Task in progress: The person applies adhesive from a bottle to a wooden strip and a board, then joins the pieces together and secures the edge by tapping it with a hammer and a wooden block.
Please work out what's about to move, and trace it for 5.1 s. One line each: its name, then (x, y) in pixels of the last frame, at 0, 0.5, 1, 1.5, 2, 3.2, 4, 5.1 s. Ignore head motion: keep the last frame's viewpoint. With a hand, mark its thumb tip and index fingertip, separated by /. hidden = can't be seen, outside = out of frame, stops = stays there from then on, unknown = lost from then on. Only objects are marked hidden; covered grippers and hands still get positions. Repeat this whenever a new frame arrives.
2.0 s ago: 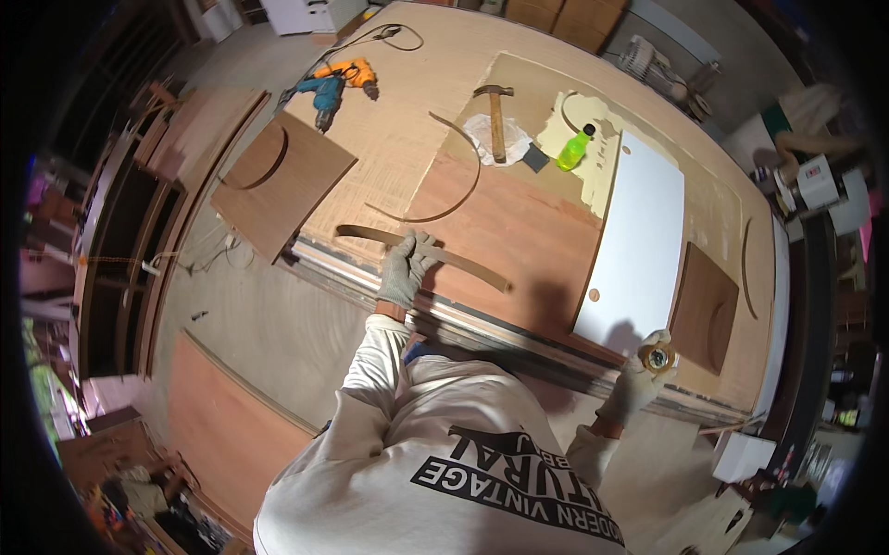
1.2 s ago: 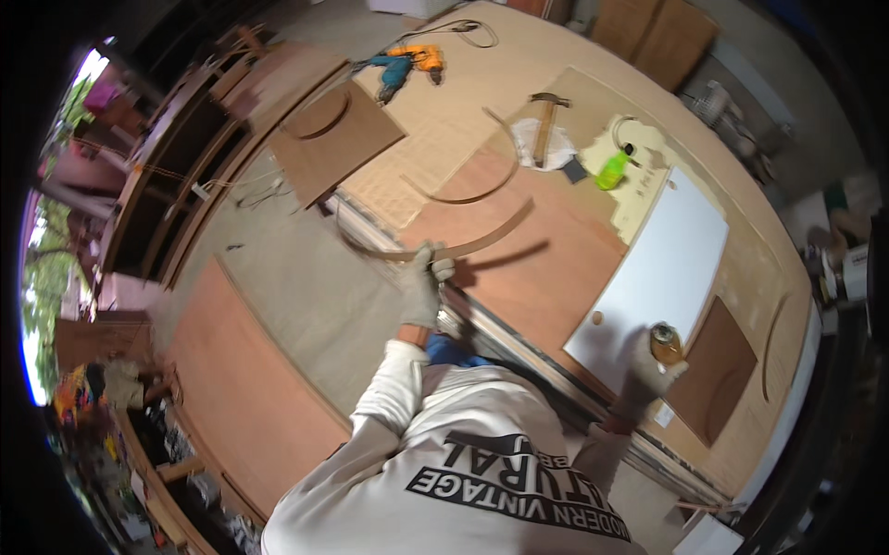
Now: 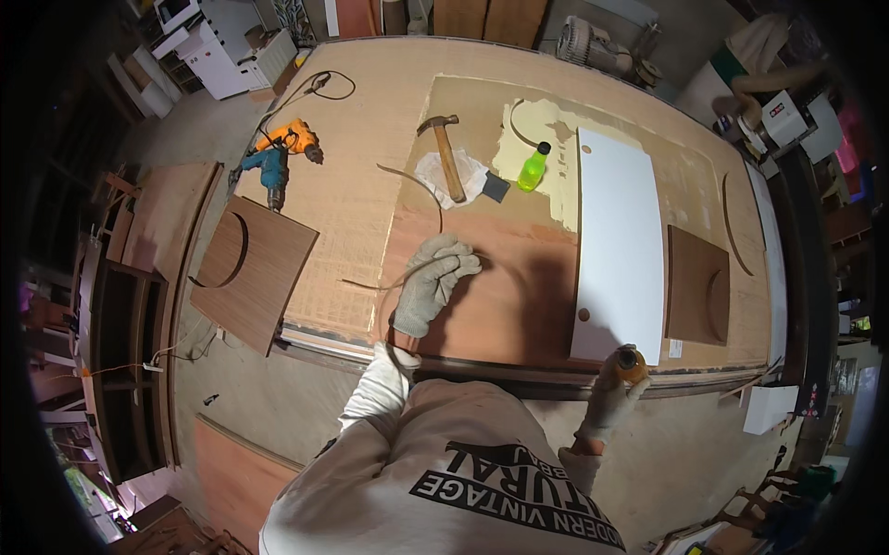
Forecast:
curved wooden edging strip: (394, 284) (414, 301) (445, 252) (452, 244) (473, 249) (472, 231) stops
amber glue bottle: (631, 366) (654, 323) (642, 323) (641, 334) (611, 273) (576, 218) (543, 210) (542, 204)
left hand: (447, 259)/(450, 238) (447, 232)/(456, 204) (443, 233)/(447, 237) (450, 240)/(458, 240) (467, 233)/(468, 237) (486, 247)/(475, 240) (490, 246)/(481, 241) (493, 242)/(483, 237)
right hand: (648, 378)/(632, 352) (667, 334)/(649, 307) (670, 340)/(650, 311) (668, 345)/(648, 321) (629, 275)/(623, 260) (575, 216)/(588, 205) (534, 214)/(550, 197) (536, 210)/(549, 189)

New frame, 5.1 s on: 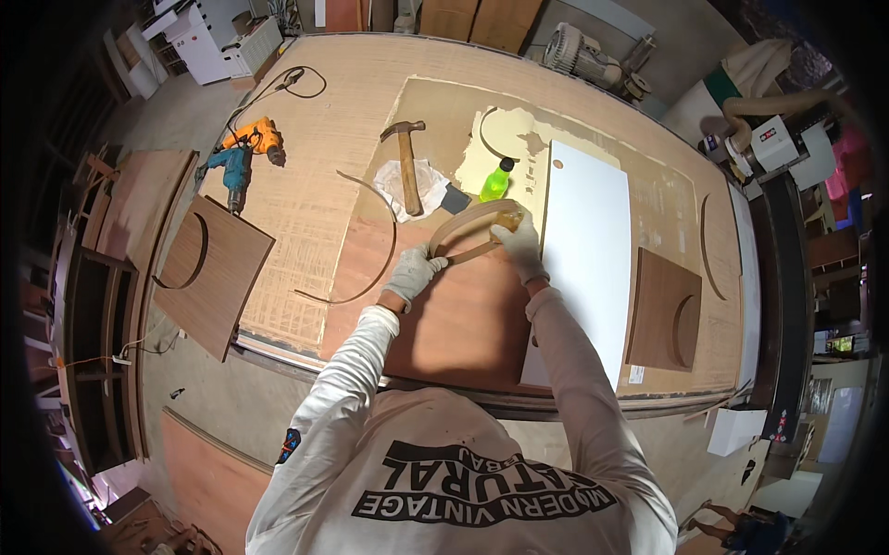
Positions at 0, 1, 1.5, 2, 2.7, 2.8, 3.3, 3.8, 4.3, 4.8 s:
curved wooden edging strip: (432, 247) (419, 255) (423, 247) (439, 250) (422, 258) (425, 264) (468, 259) stops
amber glue bottle: (506, 223) (479, 242) (484, 233) (492, 235) (505, 232) (495, 232) (509, 228) (507, 227) (531, 226) (498, 238)
left hand: (449, 261)/(440, 254) (435, 270)/(430, 264) (445, 260)/(441, 253) (458, 264)/(452, 257) (410, 263)/(408, 251) (405, 271)/(404, 256) (449, 275)/(445, 263) (446, 277)/(440, 266) (436, 276)/(429, 267) (442, 274)/(436, 265)
right hand: (498, 230)/(515, 208) (469, 253)/(485, 232) (476, 242)/(493, 221) (478, 242)/(495, 223) (487, 242)/(508, 224) (477, 242)/(499, 224) (493, 236)/(509, 217) (490, 236)/(508, 218) (519, 230)/(536, 214) (485, 246)/(505, 227)

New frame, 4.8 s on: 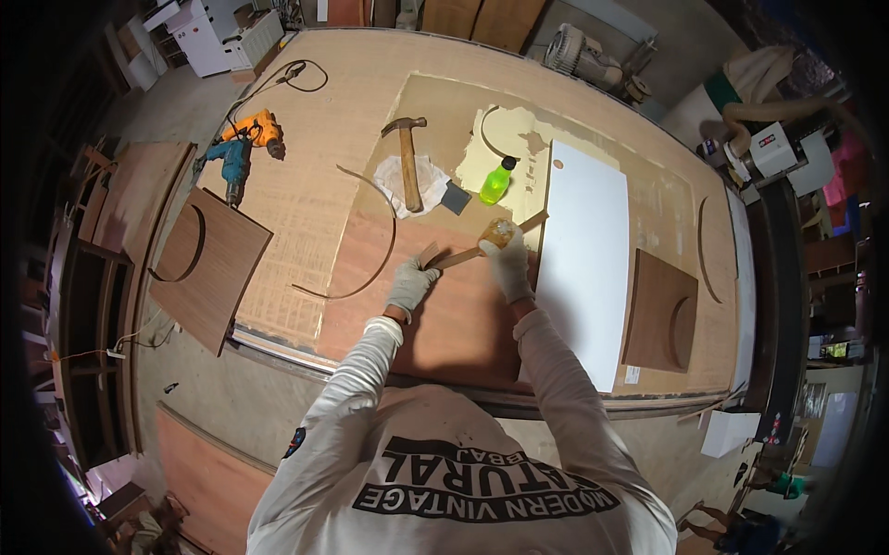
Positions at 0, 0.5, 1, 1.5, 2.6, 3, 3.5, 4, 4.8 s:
curved wooden edging strip: (464, 255) (467, 256) (478, 247) (481, 247) (489, 245) (481, 249) (513, 240) (509, 244) (476, 253)
amber glue bottle: (496, 236) (500, 231) (493, 225) (506, 226) (520, 219) (506, 232) (482, 240) (466, 245) (490, 228)
left hand: (439, 272)/(433, 263) (421, 279)/(419, 265) (448, 270)/(446, 260) (445, 271)/(442, 260) (434, 274)/(433, 260) (430, 274)/(429, 262) (447, 267)/(446, 256) (432, 263)/(435, 259) (442, 271)/(440, 258)
right hand: (483, 244)/(503, 225) (482, 240)/(502, 222) (479, 232)/(496, 215) (492, 234)/(509, 216) (506, 227)/(525, 207) (494, 239)/(512, 221) (474, 246)/(494, 228) (459, 249)/(479, 230) (475, 240)/(495, 220)

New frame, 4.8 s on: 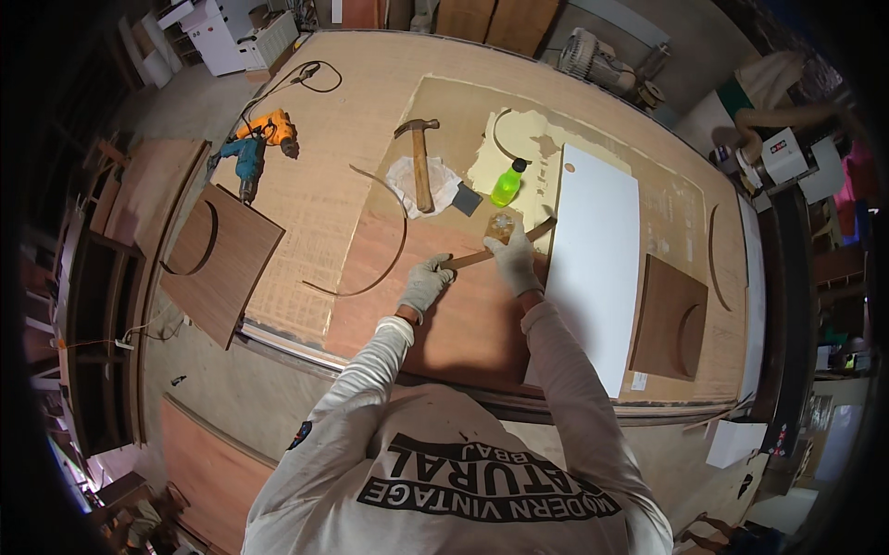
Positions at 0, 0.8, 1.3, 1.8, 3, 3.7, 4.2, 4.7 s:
curved wooden edging strip: (486, 254) (483, 257) (485, 247) (511, 240) (484, 255) (473, 242) (488, 264) (504, 253)
amber glue bottle: (500, 229) (502, 238) (484, 236) (470, 241) (505, 236) (491, 238) (498, 252) (498, 308)
left hand: (451, 271)/(450, 258) (453, 272)/(450, 260) (446, 271)/(445, 262) (436, 269)/(437, 265) (443, 273)/(445, 264) (441, 268)/(445, 263) (436, 266)/(438, 262) (410, 249)/(412, 241)
right hand: (485, 240)/(505, 221) (489, 246)/(508, 229) (466, 248)/(486, 228) (459, 255)/(478, 234) (485, 245)/(507, 227) (475, 247)/(496, 233) (524, 240)/(517, 234) (509, 296)/(498, 292)

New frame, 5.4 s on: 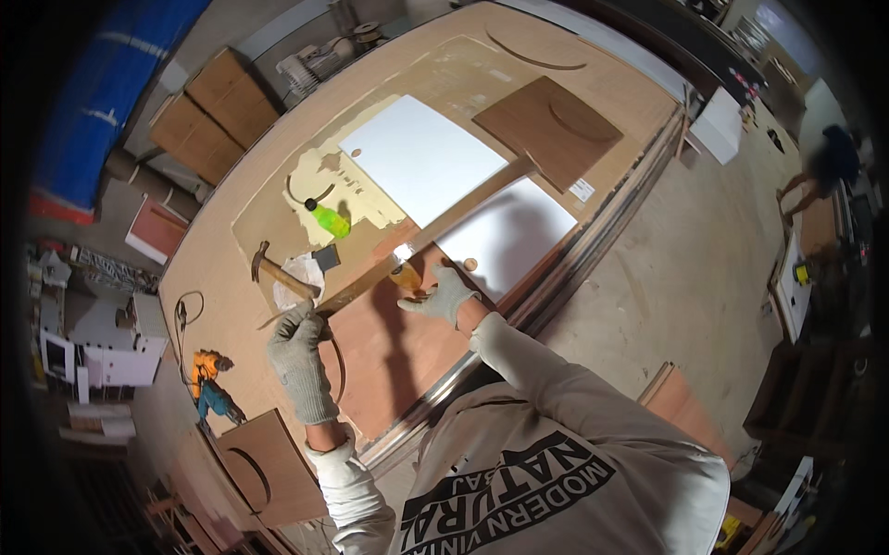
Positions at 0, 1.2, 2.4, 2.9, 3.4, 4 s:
curved wooden edging strip: (424, 239) (515, 272) (504, 190) (480, 185) stops
amber glue bottle: (406, 276) (402, 274) (402, 274) (402, 274) (407, 271) (364, 234)
left hand: (313, 317)/(314, 306) (434, 314)/(432, 304) (467, 268)/(470, 267) (454, 376)/(452, 379) (481, 484)/(484, 483) (419, 511)/(419, 510)
right hand: (434, 266)/(422, 280) (568, 205)/(559, 203) (606, 222)/(580, 220) (521, 277)/(524, 284) (407, 295)/(411, 263) (365, 242)/(371, 214)

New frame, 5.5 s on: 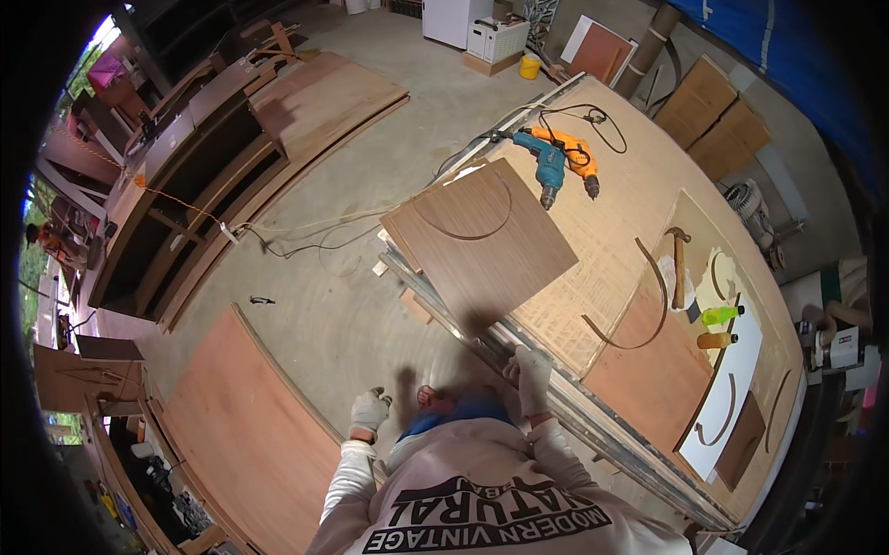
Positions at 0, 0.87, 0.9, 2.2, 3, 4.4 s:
brown wooden board: (478, 243) (473, 237) (473, 236) (488, 229) (515, 224) (515, 224)
short curved wooden strip: (479, 236) (479, 236) (479, 236) (478, 250) (457, 244) (472, 242)
left hand: (391, 396)/(384, 390) (417, 274)/(417, 277) (416, 272)/(417, 273) (411, 273)/(418, 266) (403, 245)/(399, 250) (399, 259)/(401, 263)
right hand: (524, 347)/(517, 359) (546, 230)/(551, 230) (545, 227)/(549, 227) (519, 220)/(521, 227) (502, 207)/(513, 204) (686, 267)/(694, 268)

